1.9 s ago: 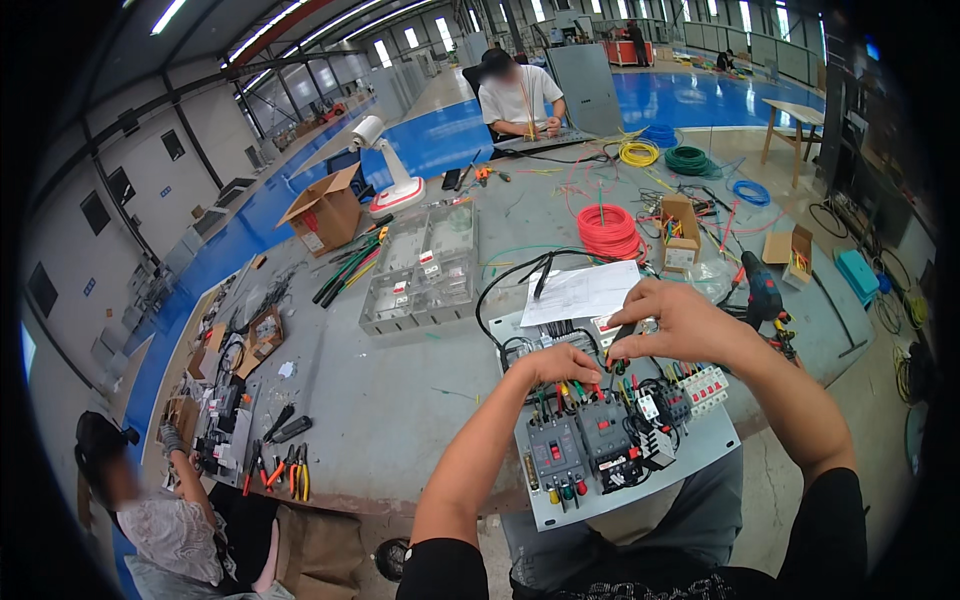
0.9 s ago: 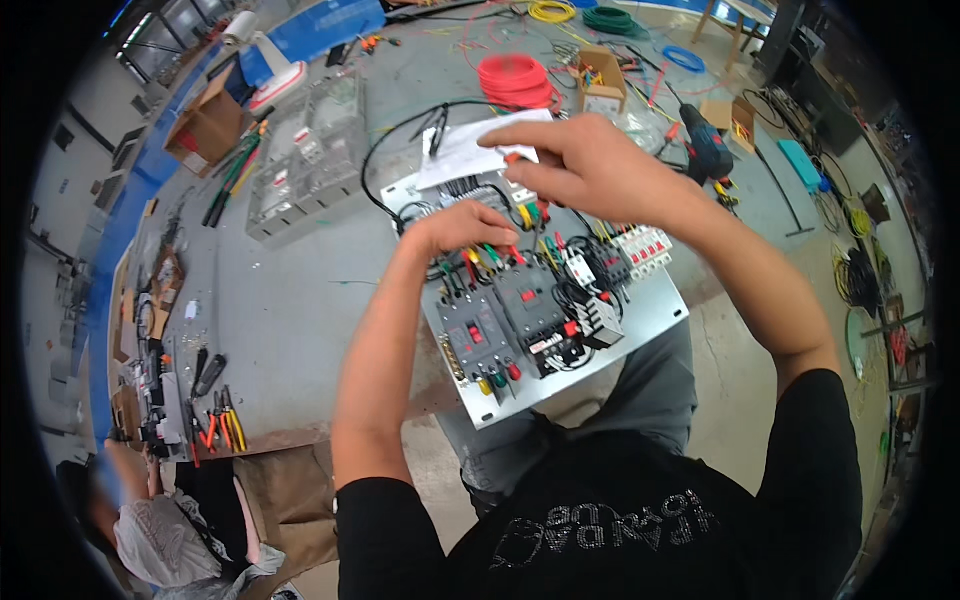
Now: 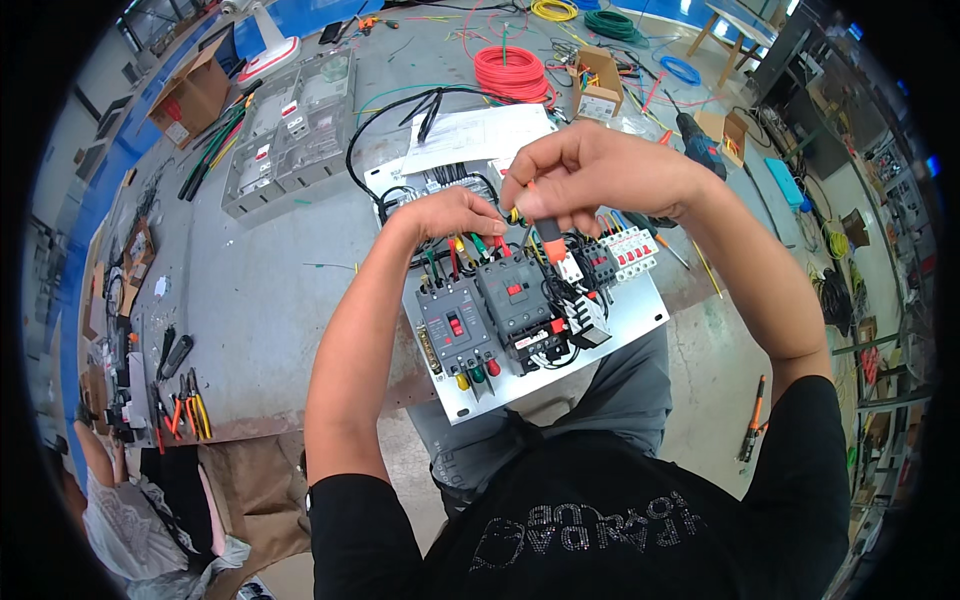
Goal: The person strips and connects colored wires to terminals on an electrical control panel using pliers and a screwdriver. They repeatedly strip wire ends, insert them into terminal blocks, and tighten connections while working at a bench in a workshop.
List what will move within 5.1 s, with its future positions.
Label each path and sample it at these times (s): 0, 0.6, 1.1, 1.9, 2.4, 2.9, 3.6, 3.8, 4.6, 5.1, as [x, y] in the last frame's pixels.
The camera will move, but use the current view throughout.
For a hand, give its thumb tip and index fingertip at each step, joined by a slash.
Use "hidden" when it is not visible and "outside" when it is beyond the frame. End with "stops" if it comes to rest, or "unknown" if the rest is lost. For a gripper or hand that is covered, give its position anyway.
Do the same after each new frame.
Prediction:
orange and black T-handle hex key: [547, 229] [557, 196] [547, 197] [554, 188] [544, 181] [551, 193] [565, 199] [560, 190] [567, 195] [564, 199]
short thick red wire: [498, 242] [500, 241] [506, 241] [508, 240] [512, 241] [512, 240] [515, 240] [515, 241] [515, 247] [520, 248]
right hand: [529, 214]/[509, 204] [533, 179]/[519, 163] [539, 189]/[554, 152] [523, 178]/[517, 154] [548, 205]/[532, 152] [540, 181]/[571, 165] [561, 215]/[546, 173] [532, 172]/[531, 147] [532, 182]/[539, 178] [571, 262]/[551, 188]

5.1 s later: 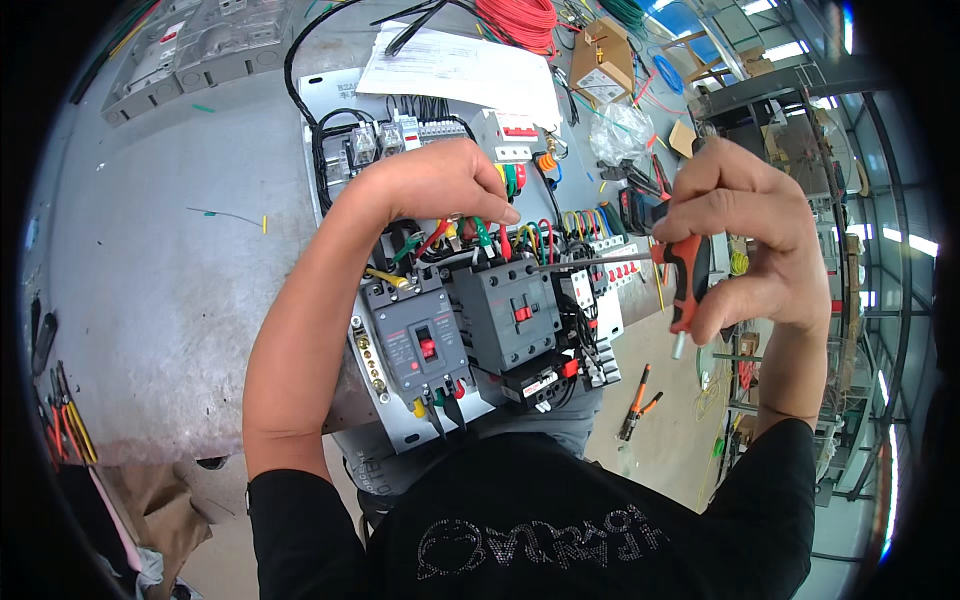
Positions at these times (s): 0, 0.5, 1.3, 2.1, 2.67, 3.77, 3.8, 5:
orange and black T-handle hex key: [691, 262] [692, 242] [698, 266] [679, 232] [691, 235] [705, 250] [701, 246] hidden
right hand: [687, 353]/[662, 228] [705, 311]/[637, 170] [677, 240]/[661, 226] [671, 226]/[687, 253] [700, 222]/[651, 150] [679, 193]/[604, 185] [681, 186]/[611, 171] [674, 264]/[621, 258]

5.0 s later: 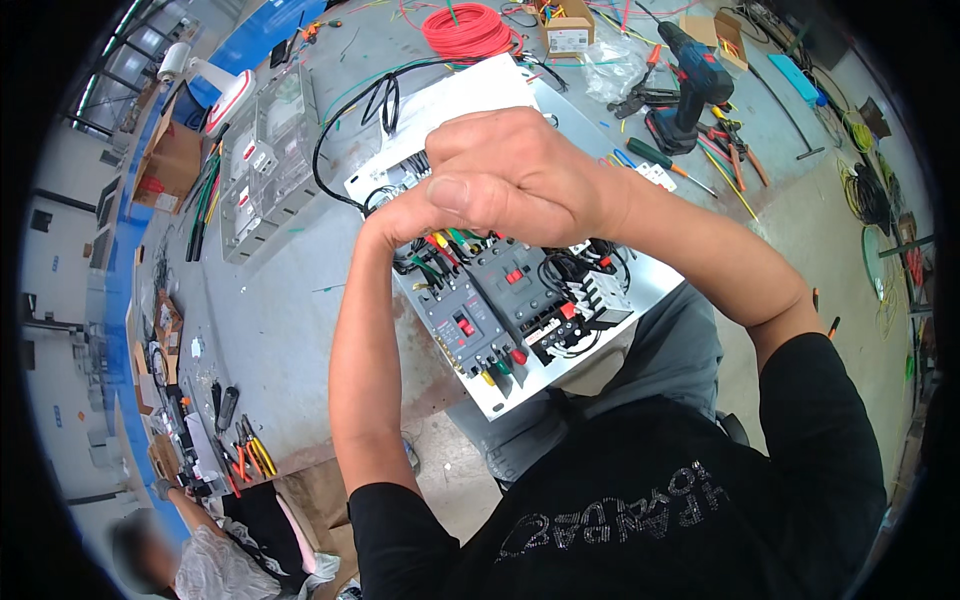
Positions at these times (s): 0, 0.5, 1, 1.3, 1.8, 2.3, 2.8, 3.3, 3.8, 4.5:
orange and black T-handle hex key: hidden hidden [476, 193] [443, 193] [473, 192] [450, 178] [414, 191] [372, 207] hidden hidden
short thick red wire: hidden hidden hidden hidden hidden [504, 228] [497, 226] [487, 218] [487, 218] [508, 222]
left hand: [486, 216]/[500, 198] [485, 203]/[494, 181] [487, 218]/[497, 196] [471, 209]/[488, 186] [488, 215]/[504, 185] [481, 214]/[492, 208] [493, 215]/[496, 196] [474, 209]/[490, 200] [446, 184]/[479, 194] [459, 190]/[493, 201]
right hand: [456, 201]/[474, 211] [415, 213]/[437, 199] [486, 256]/[446, 210] [420, 240]/[444, 190] [473, 271]/[423, 270] [410, 232]/[398, 197] [406, 214]/[407, 180] [367, 272]/[366, 239] [561, 122]/[565, 114] [485, 219]/[522, 205]

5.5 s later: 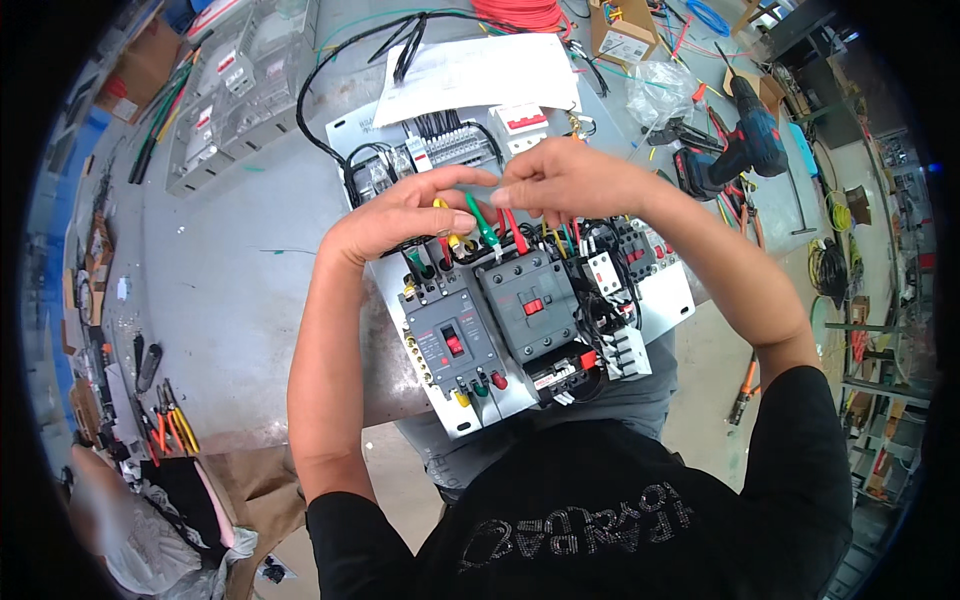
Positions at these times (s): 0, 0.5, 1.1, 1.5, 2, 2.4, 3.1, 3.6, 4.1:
short thick green wire: [482, 220] [477, 219] [482, 230] [476, 228] [478, 219] [482, 232] [490, 241] [491, 241] [470, 230]
left hand: [473, 214]/[493, 199] [478, 185]/[470, 201] [495, 201]/[483, 216] [504, 200]/[491, 220] [494, 194]/[494, 208] [496, 217]/[493, 222] [495, 211]/[492, 213] [496, 210]/[492, 214] [497, 206]/[484, 218]
right hand: [493, 197]/[524, 213] [505, 211]/[492, 209] [488, 218]/[491, 228] [492, 222]/[501, 231] [508, 203]/[510, 215] [511, 223]/[517, 232] [528, 229]/[513, 229] [522, 230]/[515, 233] [512, 245]/[532, 228]

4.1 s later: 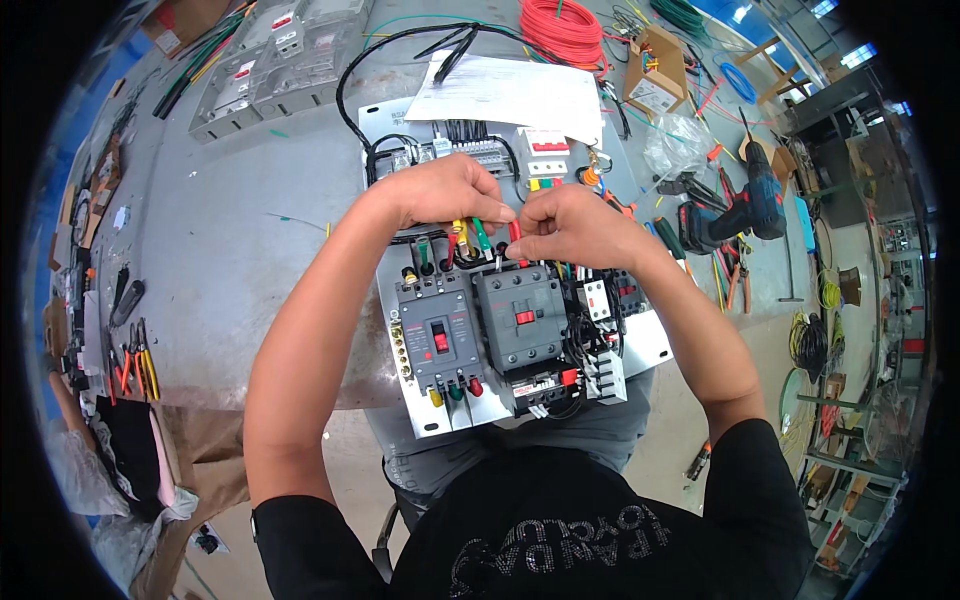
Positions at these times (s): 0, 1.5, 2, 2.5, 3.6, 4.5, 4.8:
short thick green wire: [480, 234] [502, 225] [506, 236] [508, 226] [505, 224] [501, 244] [500, 253]
left hand: [508, 218]/[493, 228] [502, 232]/[488, 243] [484, 190]/[491, 226] [487, 230]/[489, 245] [485, 245]/[483, 267] [490, 205]/[497, 232] [491, 211]/[491, 235]
right hand: [515, 258]/[536, 246] [502, 245]/[512, 212] [503, 217]/[516, 217] [504, 213]/[505, 208] [491, 231]/[507, 234] [477, 220]/[513, 239] [477, 228]/[506, 237]

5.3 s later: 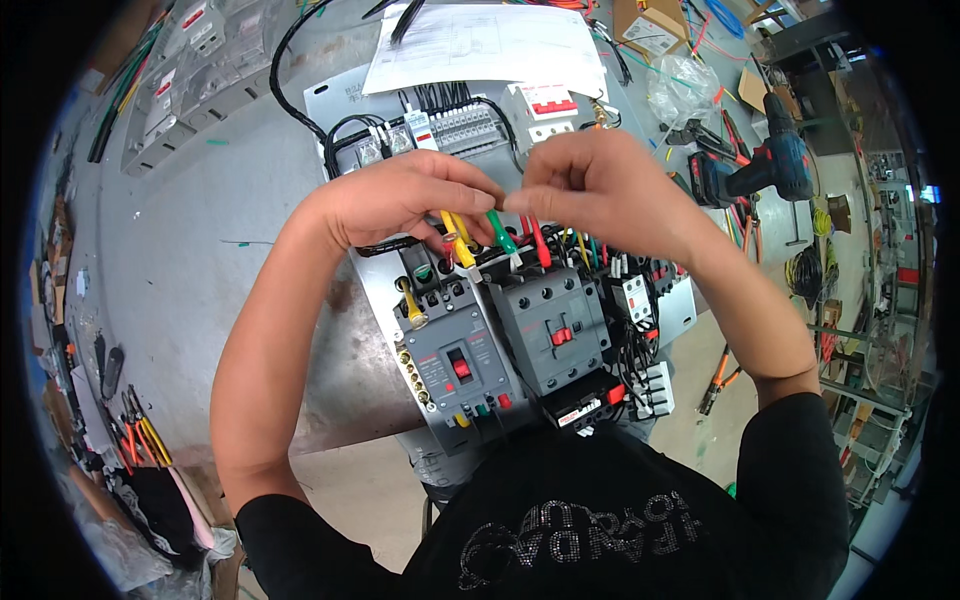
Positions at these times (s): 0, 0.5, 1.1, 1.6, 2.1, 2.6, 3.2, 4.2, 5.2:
orange and black T-handle hex key: [634, 167] [634, 167] [634, 167] [634, 167] [634, 167] [634, 167] [642, 169] [801, 149] [833, 278]
short thick green wire: [499, 231] [504, 222] [503, 228] [503, 226] [509, 242] [501, 234] [503, 231] [511, 232] [521, 251]
left hand: [482, 202]/[499, 209] [491, 205]/[506, 211] [499, 203]/[496, 214] [499, 195]/[501, 209] [509, 211]/[508, 216] [503, 236]/[503, 222] [507, 239]/[502, 219] [510, 247]/[504, 223] [513, 222]/[485, 242]
right hand: [515, 211]/[545, 208] [520, 251]/[542, 244] [513, 263]/[535, 251] [517, 264]/[546, 248] [531, 263]/[531, 246] [699, 218]/[698, 217] [639, 179]/[635, 154] [831, 162]/[796, 148] [867, 351]/[815, 289]

